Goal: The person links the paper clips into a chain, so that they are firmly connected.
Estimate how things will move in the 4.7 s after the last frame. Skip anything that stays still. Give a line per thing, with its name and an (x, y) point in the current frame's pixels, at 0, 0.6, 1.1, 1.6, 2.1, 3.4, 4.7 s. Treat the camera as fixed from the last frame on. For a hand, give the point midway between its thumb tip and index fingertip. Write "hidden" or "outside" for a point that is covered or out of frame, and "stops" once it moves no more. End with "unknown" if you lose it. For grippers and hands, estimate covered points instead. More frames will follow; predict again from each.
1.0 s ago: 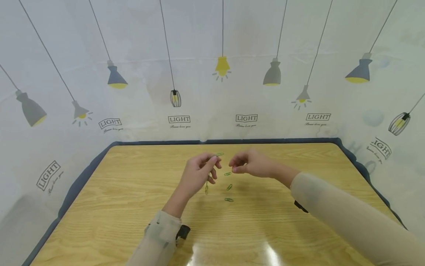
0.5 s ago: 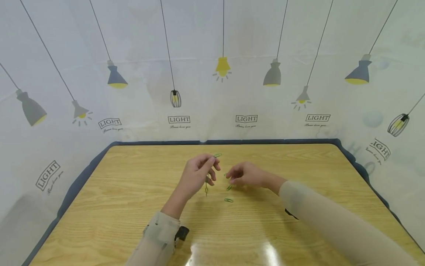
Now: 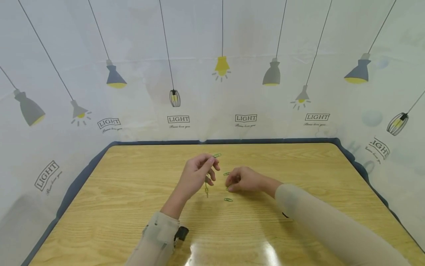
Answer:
green paper clip: (229, 188) (230, 187) (230, 188) (230, 156) (223, 148) (223, 157) (223, 154)
right hand: (227, 185) (229, 185) (230, 185) (230, 157) (224, 146) (222, 153) (227, 158)

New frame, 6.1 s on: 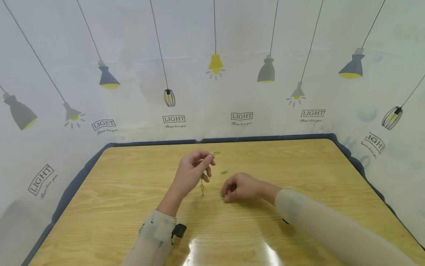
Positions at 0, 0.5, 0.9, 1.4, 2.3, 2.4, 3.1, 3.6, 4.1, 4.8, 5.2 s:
green paper clip chain: (202, 183) (202, 183) (203, 184) (205, 184) (207, 184) (207, 184) (209, 187) (210, 185) (209, 185) (207, 186) (206, 187)
green paper clip: (224, 198) (225, 199) (227, 185) (226, 144) (224, 152) (224, 152) (228, 149) (225, 152) (225, 153) (223, 155) (220, 155)
left hand: (214, 157) (215, 156) (216, 156) (217, 156) (220, 159) (219, 158) (225, 162) (225, 155) (223, 155) (222, 157) (219, 158)
right hand: (223, 195) (226, 197) (227, 183) (227, 142) (223, 150) (224, 150) (230, 148) (228, 149) (229, 152) (224, 164) (223, 170)

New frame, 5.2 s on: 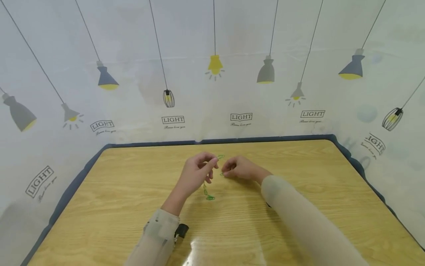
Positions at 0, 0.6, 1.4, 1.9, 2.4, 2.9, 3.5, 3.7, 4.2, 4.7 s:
green paper clip: (223, 174) (223, 176) (224, 172) (225, 171) (221, 153) (219, 158) (222, 160) (223, 160) (218, 154) (215, 156)
right hand: (223, 171) (224, 173) (225, 169) (226, 170) (221, 152) (219, 156) (221, 158) (223, 157) (220, 152) (218, 154)

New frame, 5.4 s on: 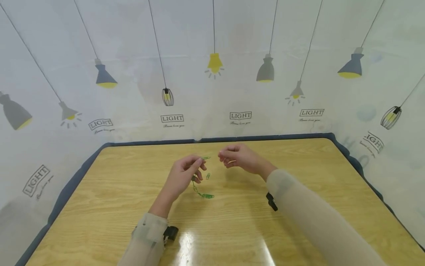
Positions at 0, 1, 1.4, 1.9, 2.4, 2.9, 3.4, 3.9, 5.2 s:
green paper clip chain: (196, 189) (194, 189) (196, 190) (196, 190) (198, 189) (203, 189) (204, 189) (203, 190) (240, 162)
green paper clip: (208, 176) (208, 176) (209, 176) (210, 176) (216, 155) (215, 153) (217, 159) (225, 159) hidden
left hand: (206, 160) (203, 162) (205, 161) (205, 161) (209, 161) (214, 161) (216, 162) (215, 166) (204, 172)
right hand: (219, 154) (208, 170) (209, 173) (211, 173) (215, 156) (215, 150) (219, 156) (224, 157) (272, 152)

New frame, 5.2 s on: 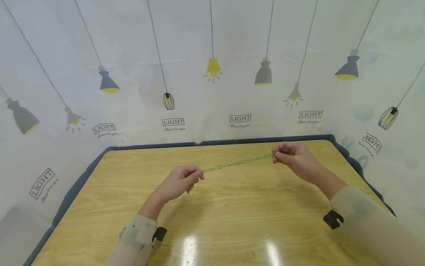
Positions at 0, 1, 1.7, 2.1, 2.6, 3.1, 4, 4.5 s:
green paper clip chain: (239, 163) (239, 164) (237, 168) (234, 171) (229, 179) (225, 186) (223, 179) (224, 180)
left hand: (204, 174) (200, 171) (195, 172) (195, 163) (201, 156) (215, 157) (224, 162) (225, 161)
right hand: (270, 153) (277, 152) (275, 156) (270, 158) (255, 153) (237, 154) (229, 156) (229, 158)

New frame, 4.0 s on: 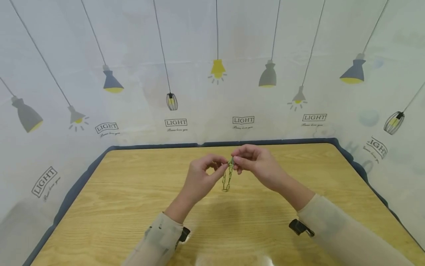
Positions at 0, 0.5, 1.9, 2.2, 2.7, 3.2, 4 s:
green paper clip chain: (226, 181) (228, 182) (230, 182) (232, 184) (233, 181) (237, 182) (236, 193)
left hand: (227, 164) (228, 163) (229, 162) (230, 162) (231, 160) (232, 168) (228, 185)
right hand: (232, 157) (233, 160) (232, 163) (236, 163) (239, 167) (240, 169) (240, 184)

